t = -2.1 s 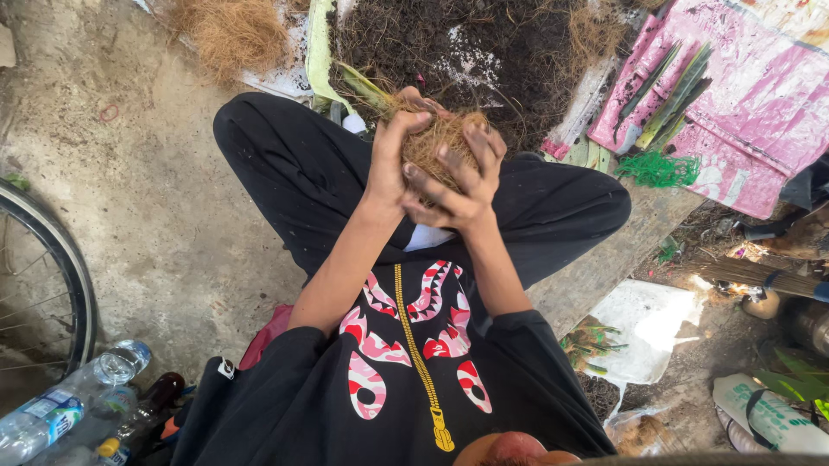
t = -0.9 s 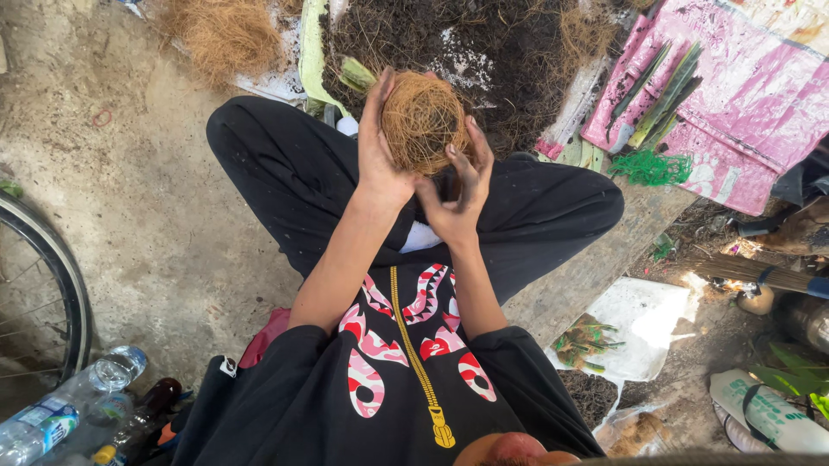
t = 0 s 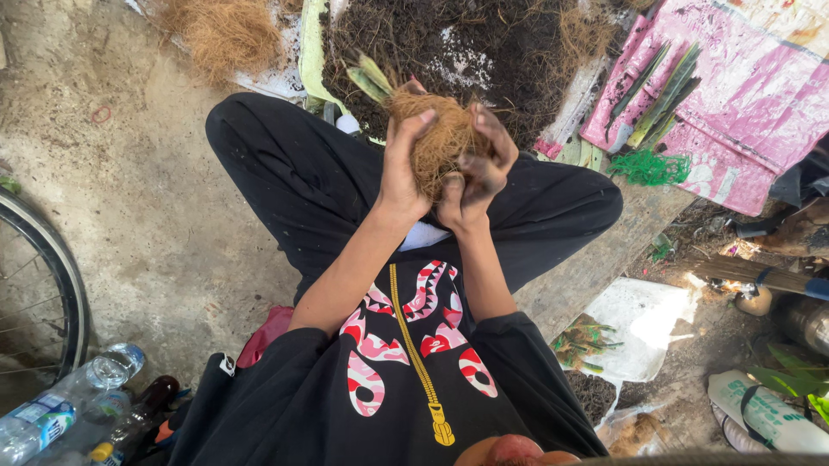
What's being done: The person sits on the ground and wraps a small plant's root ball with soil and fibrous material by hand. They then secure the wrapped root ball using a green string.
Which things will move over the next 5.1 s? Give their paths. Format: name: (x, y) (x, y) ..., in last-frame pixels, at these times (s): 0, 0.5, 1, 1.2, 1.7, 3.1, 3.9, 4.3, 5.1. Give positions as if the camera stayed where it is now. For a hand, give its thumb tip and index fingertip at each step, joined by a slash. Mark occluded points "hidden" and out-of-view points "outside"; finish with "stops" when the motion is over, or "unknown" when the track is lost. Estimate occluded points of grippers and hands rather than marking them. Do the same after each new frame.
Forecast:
small plant with fiber-wrapped root ball: (440, 140) (439, 147) (433, 140) (434, 128) (458, 135) (472, 65) stops
tangled bundle of green string: (649, 168) (649, 168) (649, 168) (649, 168) (649, 168) (649, 168) (636, 188) (668, 154) (617, 140)
left hand: (420, 114)/(419, 85) (439, 133)/(428, 93) (451, 131)/(431, 104) (457, 119)/(435, 91) (479, 142)/(471, 104) (448, 51)/(443, 33) (585, 139)/(588, 130) (620, 148)/(630, 127) (551, 108)/(547, 104)
right hand: (450, 173)/(466, 159) (505, 160)/(461, 117) (534, 135)/(476, 108) (495, 153)/(466, 109) (496, 122)/(472, 102) (503, 95)/(518, 77) (639, 194)/(649, 187) (657, 171)/(680, 168) (639, 133)/(646, 119)

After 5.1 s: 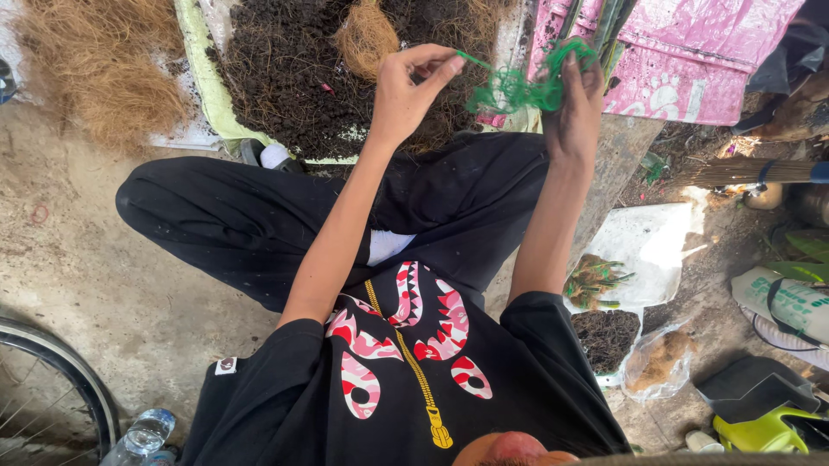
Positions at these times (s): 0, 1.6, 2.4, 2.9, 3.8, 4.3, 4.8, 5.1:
tangled bundle of green string: (538, 82) (598, 104) (607, 102) stops
single length of green string: (477, 62) (410, 91) (450, 96) (457, 57) (405, 80) (397, 69) (399, 27) (407, 11)
left hand: (459, 64)/(457, 59) (296, 12)/(299, 7) (439, 99)/(436, 91) (420, 43)/(424, 40) (399, 74)/(399, 57) (331, 49)/(337, 37) (341, 16)/(344, 5) outside
right hand: (570, 58)/(576, 36) (615, 95)/(652, 69) (464, 110)/(472, 95) (501, 84)/(493, 89) (427, 86)/(421, 70) (616, 46)/(692, 35) (421, 28)/(417, 29) (452, 15)/(450, 22)

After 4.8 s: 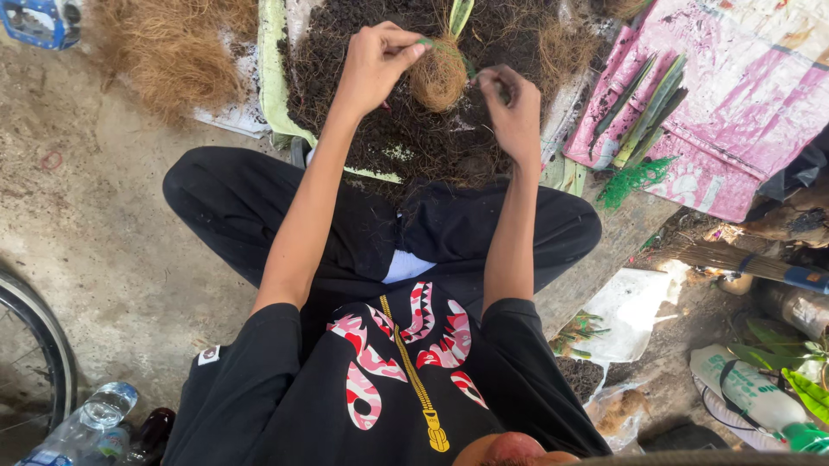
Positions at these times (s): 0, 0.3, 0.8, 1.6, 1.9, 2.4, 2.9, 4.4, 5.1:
small plant with fiber-wrapped root ball: (438, 75) (438, 75) (443, 78) (467, 147) (460, 214) (397, 138) (425, 197) (421, 270) (399, 163)
single length of green string: (469, 71) (474, 57) (474, 101) (510, 127) (500, 133) (417, 182) (404, 183) (431, 184) (413, 134)
left hand: (420, 48)/(425, 39) (428, 34)/(429, 24) (439, 77)/(422, 58) (432, 133)/(461, 90) (470, 217)/(464, 138) (384, 119)/(392, 77) (443, 186)/(419, 130) (434, 259)/(415, 130) (424, 147)/(392, 93)
right hand: (489, 77)/(483, 77) (514, 72)/(509, 77) (497, 121)/(495, 118) (504, 132)/(504, 125) (539, 113)/(549, 103) (432, 219)/(432, 209) (486, 155)/(490, 147) (477, 108)/(496, 92) (424, 184)/(431, 185)

